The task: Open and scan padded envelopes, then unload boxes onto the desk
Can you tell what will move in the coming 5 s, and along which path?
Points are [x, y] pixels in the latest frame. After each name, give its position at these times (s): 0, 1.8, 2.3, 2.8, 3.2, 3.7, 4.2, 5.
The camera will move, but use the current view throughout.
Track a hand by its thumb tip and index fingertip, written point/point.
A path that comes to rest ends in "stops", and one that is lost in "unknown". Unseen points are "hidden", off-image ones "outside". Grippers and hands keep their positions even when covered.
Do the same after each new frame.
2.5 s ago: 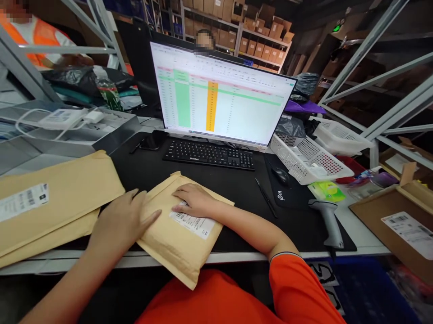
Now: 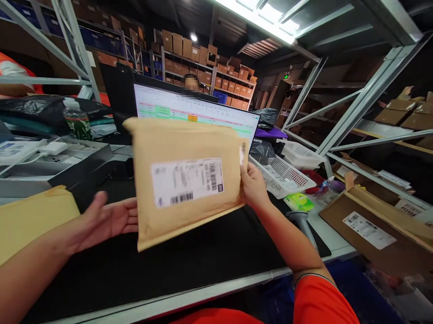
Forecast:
yellow padded envelope with shipping label: [188, 180] [130, 266] stops
glossy flat tan product package: [243, 155] [187, 216] [177, 230] [168, 243] [161, 253] [162, 253] [159, 251] [151, 232]
right hand: [235, 167]/[233, 170] [227, 226]/[225, 226] [211, 191]/[211, 182] [216, 190]/[215, 183] [218, 188]/[216, 184] [219, 189]/[216, 184] [245, 186]/[242, 184] [292, 224]/[293, 224]

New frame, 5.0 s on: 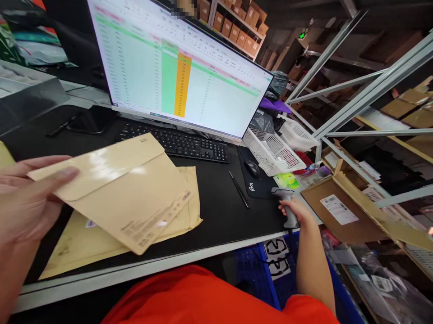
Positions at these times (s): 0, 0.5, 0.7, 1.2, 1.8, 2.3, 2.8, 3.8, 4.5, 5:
glossy flat tan product package: [130, 200] [120, 184] [122, 189] [123, 192] [131, 193] [133, 192] [132, 190] [127, 188] [131, 192] [140, 189]
gray handheld barcode scanner: [287, 205] [213, 214] [211, 214] [210, 215] [279, 198] [284, 200] [285, 212] stops
black computer mouse: [252, 168] [252, 168] [252, 168] [252, 168] [252, 168] [252, 168] [263, 163] [242, 167] stops
right hand: [278, 201]/[279, 201] [210, 231]/[208, 226] [209, 229]/[208, 223] [211, 231]/[205, 227] [273, 202]/[275, 203] [280, 198]/[287, 198] [248, 169]/[253, 162] stops

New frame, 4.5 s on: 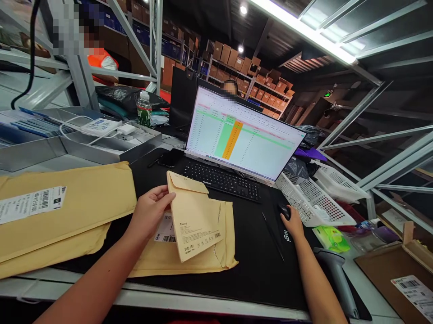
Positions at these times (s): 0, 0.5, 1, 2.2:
glossy flat tan product package: [193, 216] [197, 214] [192, 206] [77, 181]
left hand: [179, 193]/[177, 187] [169, 197]/[164, 177] [165, 194]/[166, 179] [107, 228]/[87, 233]

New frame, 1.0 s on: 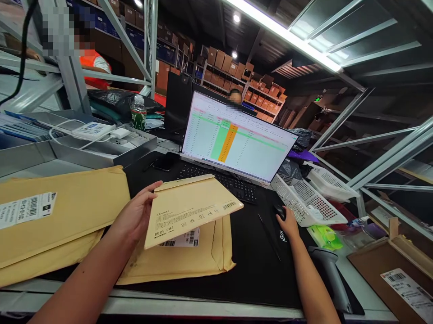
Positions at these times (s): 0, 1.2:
glossy flat tan product package: [189, 210] [73, 186]
left hand: [162, 198]/[163, 183] [103, 233]/[82, 239]

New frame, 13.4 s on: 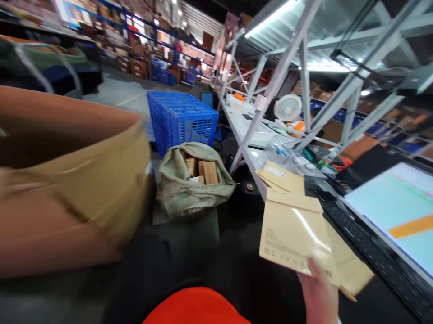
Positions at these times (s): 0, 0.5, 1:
glossy flat tan product package: [296, 234] [327, 249] hidden
right hand: [309, 254]/[320, 243] [313, 243]/[309, 241] [173, 205]/[178, 201]

